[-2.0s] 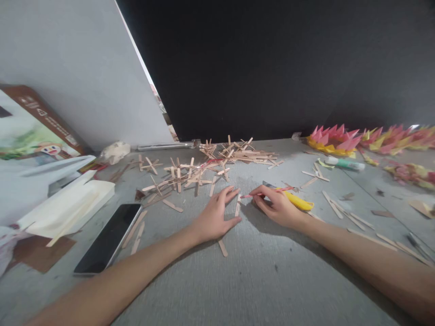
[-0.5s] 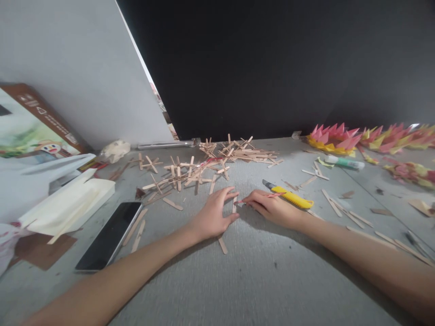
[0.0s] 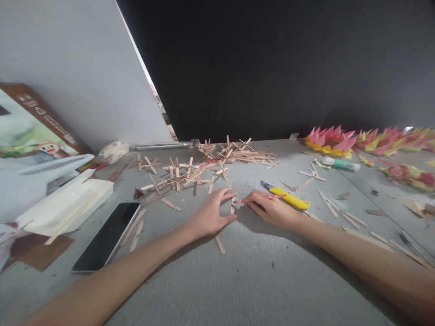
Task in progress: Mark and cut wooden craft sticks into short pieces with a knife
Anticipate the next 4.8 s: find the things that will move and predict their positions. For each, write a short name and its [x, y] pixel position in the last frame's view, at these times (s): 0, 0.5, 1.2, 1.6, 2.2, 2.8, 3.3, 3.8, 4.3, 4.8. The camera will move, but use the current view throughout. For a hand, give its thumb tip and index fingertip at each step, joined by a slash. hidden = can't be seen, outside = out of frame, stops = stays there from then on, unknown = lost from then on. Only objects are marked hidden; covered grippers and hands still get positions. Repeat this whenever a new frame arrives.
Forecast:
left hand: [238, 217]/[234, 189] [239, 217]/[237, 195] [238, 216]/[238, 195] [239, 216]/[238, 195] [237, 216]/[238, 195] [238, 216]/[238, 194] [236, 214]/[233, 187] [232, 205]/[231, 185] [213, 189]/[216, 186] [214, 196]/[217, 187]
right hand: [250, 205]/[241, 206] [250, 206]/[244, 207] [249, 206]/[241, 206] [250, 208]/[242, 209] [250, 210]/[242, 213] [252, 209]/[247, 211] [254, 203]/[252, 204] stops

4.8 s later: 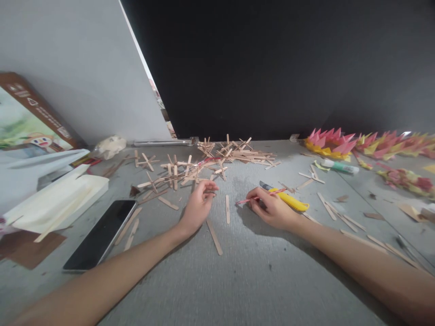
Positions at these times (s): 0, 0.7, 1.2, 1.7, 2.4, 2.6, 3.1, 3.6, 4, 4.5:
pink pencil: [260, 197] [260, 195] [262, 198] [261, 201] [256, 195] [256, 194] [255, 194] [254, 192] [244, 192] [266, 202]
left hand: [212, 196]/[215, 187] [217, 202]/[225, 197] [236, 221]/[236, 197] [237, 220]/[238, 194] [239, 220]/[238, 197] [238, 219]/[239, 197] [239, 219]/[239, 197] [238, 219]/[239, 196] [237, 219]/[236, 193] [239, 219]/[234, 191]
right hand: [252, 202]/[249, 202] [251, 201]/[248, 201] [249, 206]/[245, 206] [248, 211]/[246, 212] [240, 211]/[241, 213] [240, 210]/[240, 213] [239, 212]/[240, 214] [240, 211]/[240, 212] [241, 205]/[249, 195] [246, 200]/[245, 203]

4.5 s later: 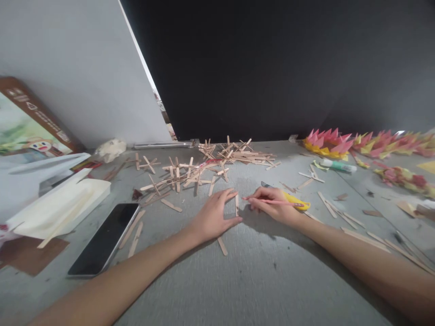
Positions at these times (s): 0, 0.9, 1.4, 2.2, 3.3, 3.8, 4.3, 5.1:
wooden craft stick: [237, 206] [238, 205] [237, 205] [238, 205] [238, 203] [238, 203] [239, 203] [249, 204]
left hand: [243, 219]/[237, 192] [242, 219]/[238, 193] [242, 218]/[237, 192] [242, 219]/[237, 193] [242, 218]/[236, 192] [242, 218]/[236, 192] [240, 216]/[235, 190] [249, 213]/[251, 185]
right hand: [249, 200]/[248, 203] [246, 208]/[247, 210] stops

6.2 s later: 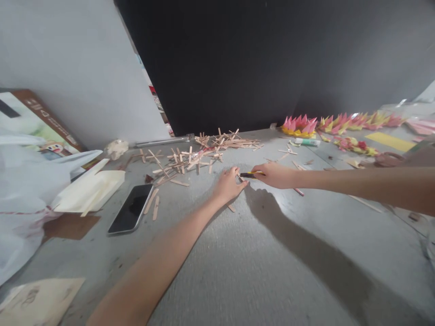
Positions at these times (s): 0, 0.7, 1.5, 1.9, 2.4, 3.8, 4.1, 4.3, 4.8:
yellow utility knife: [254, 175] [254, 175] [241, 171] [244, 169] [252, 167] [251, 171] [249, 174] [249, 172] [252, 176]
wooden craft stick: [240, 178] [241, 178] [239, 176] [239, 176] [234, 167] [233, 168] [231, 165] [229, 162] [227, 160]
left hand: [246, 182]/[241, 170] [247, 182]/[242, 170] [222, 173]/[221, 162] [222, 173]/[220, 162] [221, 173]/[222, 160] [236, 175]/[232, 165] [237, 170]/[230, 161] [236, 167]/[228, 159] [233, 167]/[225, 159]
right hand: [256, 173]/[254, 178] [256, 173]/[255, 179] [246, 172]/[251, 174] [241, 169]/[245, 169] [252, 166]/[243, 165] [255, 179]/[242, 173] [252, 181]/[242, 171] [251, 179]/[242, 168] [251, 189]/[246, 176]

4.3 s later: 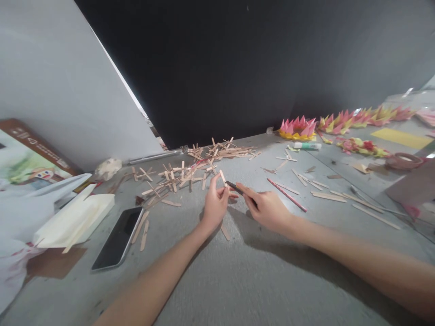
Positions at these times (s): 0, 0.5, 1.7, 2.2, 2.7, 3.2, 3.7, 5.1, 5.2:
yellow utility knife: [243, 193] [246, 199] [249, 193] [251, 191] [265, 178] [257, 174] [257, 175] [266, 188] [266, 189]
wooden craft stick: [224, 179] [221, 177] [225, 178] [226, 182] [229, 203] [231, 204] [237, 208] [251, 213] [251, 213]
left hand: [231, 185]/[223, 175] [228, 185]/[220, 175] [230, 186]/[223, 175] [213, 190]/[213, 180] [213, 192]/[214, 180] [229, 200]/[229, 200] [229, 204]/[232, 207] [242, 204]/[241, 191] [242, 203]/[241, 191]
right hand: [248, 198]/[237, 185] [248, 210]/[242, 195] [251, 199]/[240, 192] [245, 205]/[244, 187] [253, 181]/[253, 181] [242, 170]/[247, 179] [242, 172]/[249, 181] [248, 181]/[264, 198] [248, 181]/[265, 198]

